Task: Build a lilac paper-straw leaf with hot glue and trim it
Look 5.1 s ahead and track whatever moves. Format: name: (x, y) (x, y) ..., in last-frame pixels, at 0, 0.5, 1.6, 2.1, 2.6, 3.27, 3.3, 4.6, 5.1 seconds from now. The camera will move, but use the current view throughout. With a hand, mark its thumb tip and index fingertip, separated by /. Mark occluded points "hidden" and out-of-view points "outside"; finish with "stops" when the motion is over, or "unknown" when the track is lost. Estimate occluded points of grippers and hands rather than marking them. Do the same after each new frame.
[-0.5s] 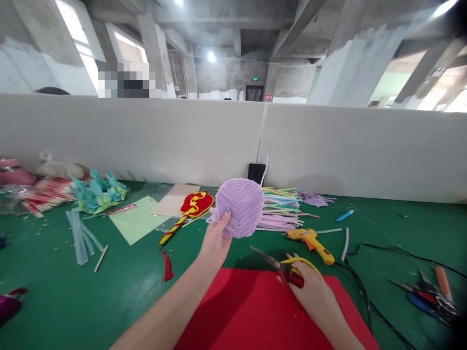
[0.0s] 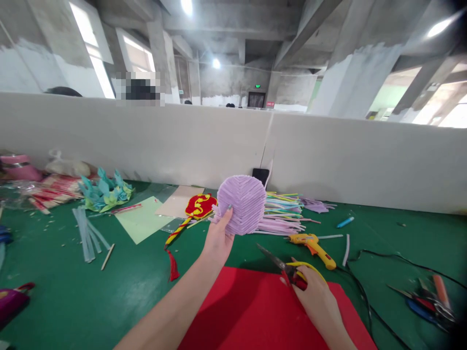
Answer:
lilac paper-straw leaf: (242, 204) (244, 208) (256, 212) (257, 209) (263, 214) (262, 213) (262, 213) (265, 217) (262, 214)
red and yellow handled scissors: (286, 269) (309, 257) (303, 254) (291, 259) stops
left hand: (232, 209)/(231, 201) (237, 212)/(235, 204) (255, 223)/(252, 211) (256, 219)/(251, 207) (262, 224)/(258, 212) (263, 223)/(258, 212) (262, 223)/(258, 212) (269, 225)/(258, 213) (262, 223)/(257, 213)
right hand: (289, 277)/(292, 275) (298, 264)/(304, 264) (300, 258)/(288, 261) (292, 269)/(275, 271) (295, 271)/(276, 274) (295, 270)/(278, 277) (296, 270)/(278, 277) (294, 269)/(282, 281) (298, 273)/(277, 273)

